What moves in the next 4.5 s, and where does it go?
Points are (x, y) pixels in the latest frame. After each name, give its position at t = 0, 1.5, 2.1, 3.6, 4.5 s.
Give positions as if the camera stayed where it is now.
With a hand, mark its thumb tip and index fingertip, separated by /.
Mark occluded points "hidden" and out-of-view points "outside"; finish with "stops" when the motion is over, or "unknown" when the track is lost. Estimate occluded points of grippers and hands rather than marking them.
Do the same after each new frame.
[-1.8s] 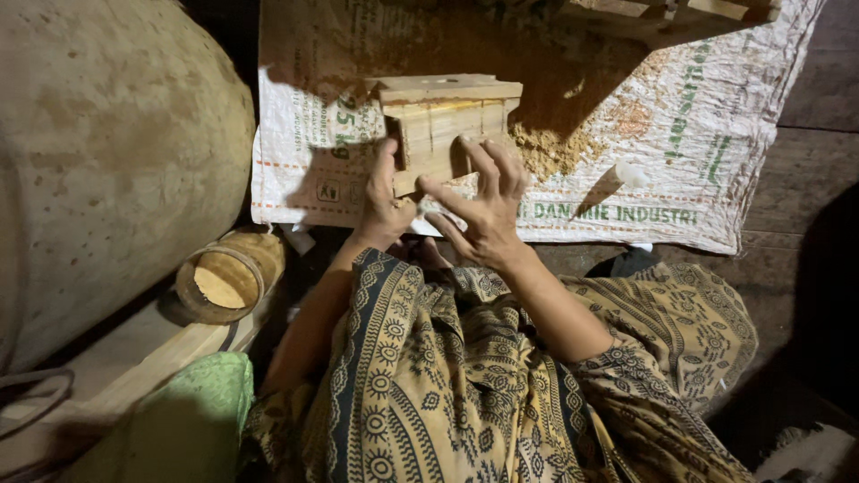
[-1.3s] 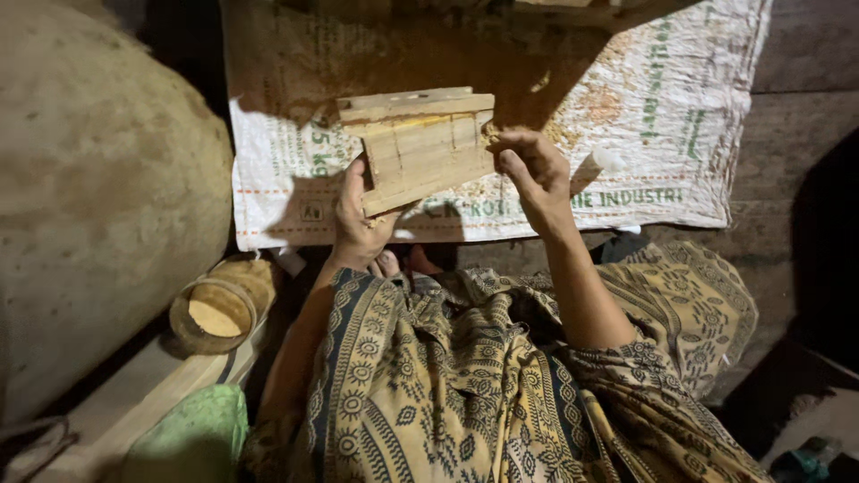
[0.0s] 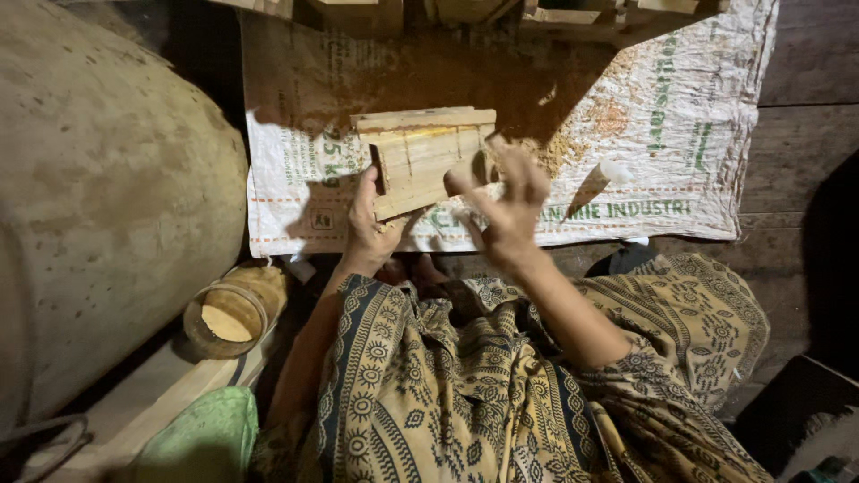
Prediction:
right hand: (453, 201)/(464, 168) (490, 185)/(498, 173) (488, 179)/(499, 160) (492, 178)/(497, 161) (507, 167)/(515, 170)

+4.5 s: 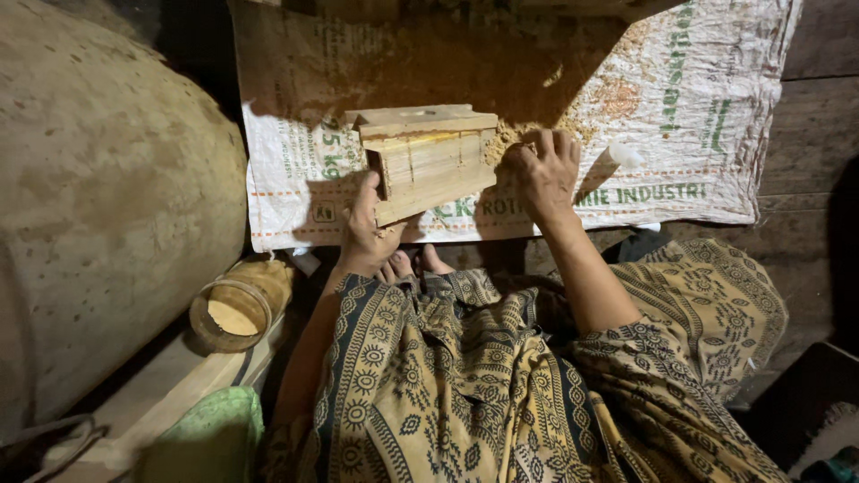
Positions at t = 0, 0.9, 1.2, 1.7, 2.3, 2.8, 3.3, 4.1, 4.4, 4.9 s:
left hand: (411, 211)/(385, 179) (418, 214)/(387, 170) (429, 210)/(397, 168) (421, 212)/(390, 168) (418, 213)/(386, 170) (423, 209)/(391, 173) (424, 210)/(390, 173) (411, 201)/(379, 172) (413, 203)/(383, 179) (420, 216)/(391, 178)
right hand: (509, 154)/(517, 157) (455, 194)/(500, 142) (444, 192)/(493, 139) (452, 179)/(495, 137) (486, 155)/(500, 137) (445, 204)/(491, 131) (436, 205)/(488, 123) (485, 207)/(482, 197) (491, 196)/(496, 175) (486, 174)/(506, 135)

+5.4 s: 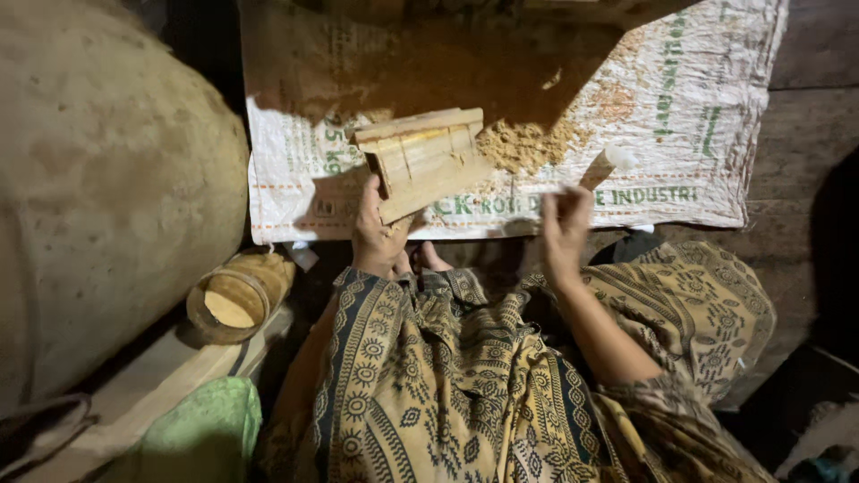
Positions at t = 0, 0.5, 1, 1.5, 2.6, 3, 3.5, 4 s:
small white glue bottle: (616, 160) (619, 160) (420, 246) (396, 261) (405, 240) (400, 243) (394, 244) (406, 237)
left hand: (414, 210)/(383, 179) (418, 213)/(385, 185) (425, 213)/(395, 182) (416, 209)/(385, 177) (402, 225)/(387, 177) (419, 213)/(396, 179) (416, 217)/(389, 176) (406, 225)/(387, 177)
right hand: (547, 195)/(566, 183) (598, 172)/(634, 155) (417, 250)/(424, 232) (409, 266)/(403, 238) (436, 237)/(431, 223) (429, 242)/(427, 229) (425, 241)/(423, 231) (432, 235)/(431, 225)

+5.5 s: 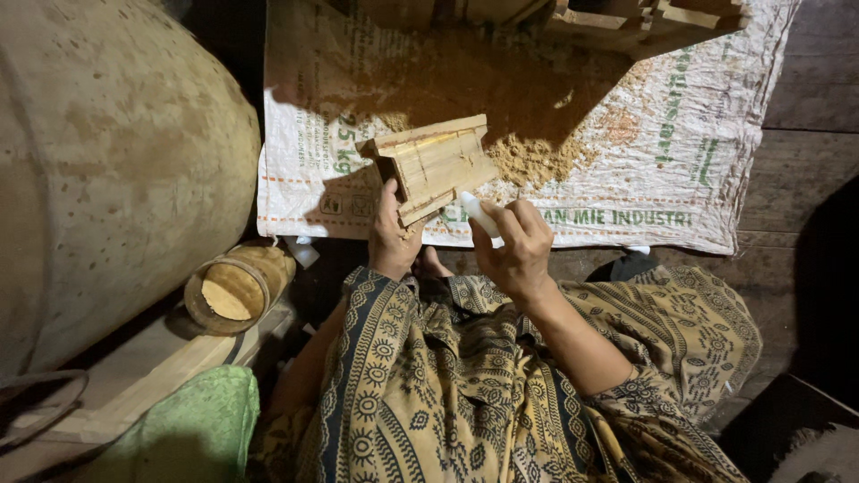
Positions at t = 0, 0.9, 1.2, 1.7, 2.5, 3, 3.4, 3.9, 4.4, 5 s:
small wooden box planter: (432, 165) (430, 168) (432, 167) (406, 158) (384, 158) (372, 155) (401, 155) (410, 160) (410, 158) (437, 162)
small white glue bottle: (479, 215) (502, 206) (507, 202) (550, 185) (606, 184) (635, 178) (639, 181) (632, 178) stops
left hand: (423, 214)/(392, 182) (425, 216)/(400, 188) (427, 217)/(397, 188) (395, 202)/(372, 170) (383, 134)/(368, 149) (346, 218)/(338, 209) (373, 208)/(385, 199) (403, 204)/(361, 122) (417, 211)/(359, 103) (438, 213)/(392, 103)
right hand: (477, 218)/(482, 208) (498, 209)/(504, 201) (503, 205)/(509, 198) (540, 189)/(555, 183) (594, 184)/(612, 174) (623, 178)/(642, 171) (633, 186)/(652, 171) (552, 181)/(564, 172) (511, 166)/(512, 169) (484, 131)/(483, 129)

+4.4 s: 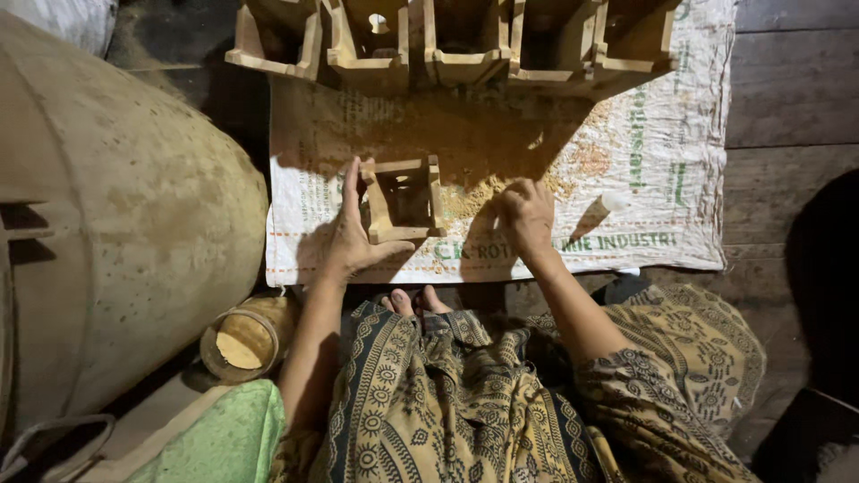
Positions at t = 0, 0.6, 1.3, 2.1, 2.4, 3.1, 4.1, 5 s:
small wooden box planter: (403, 199) (427, 199) (434, 201) (441, 205) (450, 212) (442, 216) (447, 218) (434, 217)
left hand: (413, 245)/(354, 155) (432, 245)/(383, 153) (435, 250)/(398, 156) (440, 254)/(402, 166) (451, 257)/(411, 172) (459, 244)/(426, 181) (459, 247)/(421, 184) (450, 244)/(409, 177)
right hand: (499, 200)/(500, 202) (467, 170)/(466, 168) (461, 168)/(467, 156) (505, 186)/(504, 183) (519, 182)/(516, 183) (445, 200)/(449, 196) (446, 214)/(428, 202) (432, 206)/(413, 201)

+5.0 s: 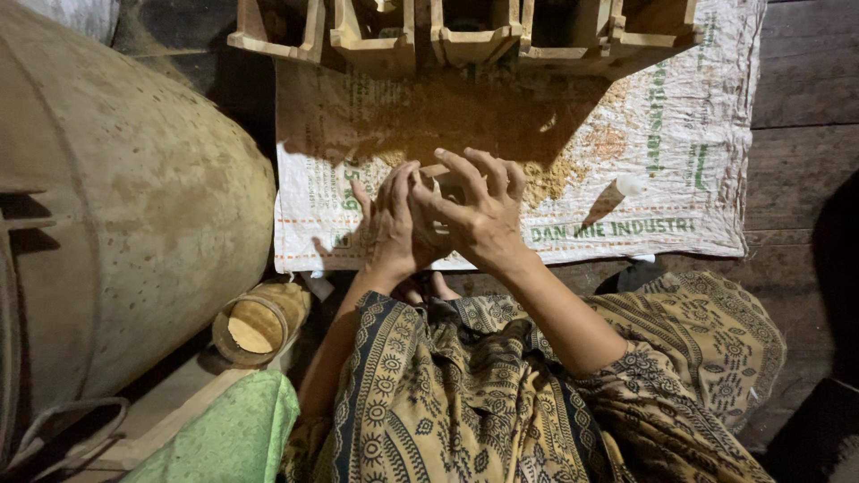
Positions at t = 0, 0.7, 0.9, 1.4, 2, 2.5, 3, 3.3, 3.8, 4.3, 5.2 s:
small wooden box planter: (440, 205) (440, 194) (441, 195) (442, 195) (439, 195) (439, 194) (434, 191) (443, 191) (455, 192) (455, 191) (446, 192)
left hand: (457, 232)/(414, 164) (447, 237)/(393, 161) (452, 238)/(397, 160) (457, 233)/(402, 161) (456, 235)/(396, 161) (458, 234)/(399, 159) (448, 233)/(392, 161) (455, 230)/(398, 156) (471, 228)/(412, 158) (470, 230)/(409, 159) (454, 221)/(398, 156)
right hand: (437, 194)/(418, 189) (514, 202)/(520, 203) (506, 203)/(506, 209) (501, 214)/(491, 214) (509, 223)/(484, 211) (514, 221)/(491, 215) (518, 201)/(514, 196) (513, 199)/(515, 202) (475, 224)/(475, 229) (459, 237)/(450, 241) (511, 192)/(502, 193)

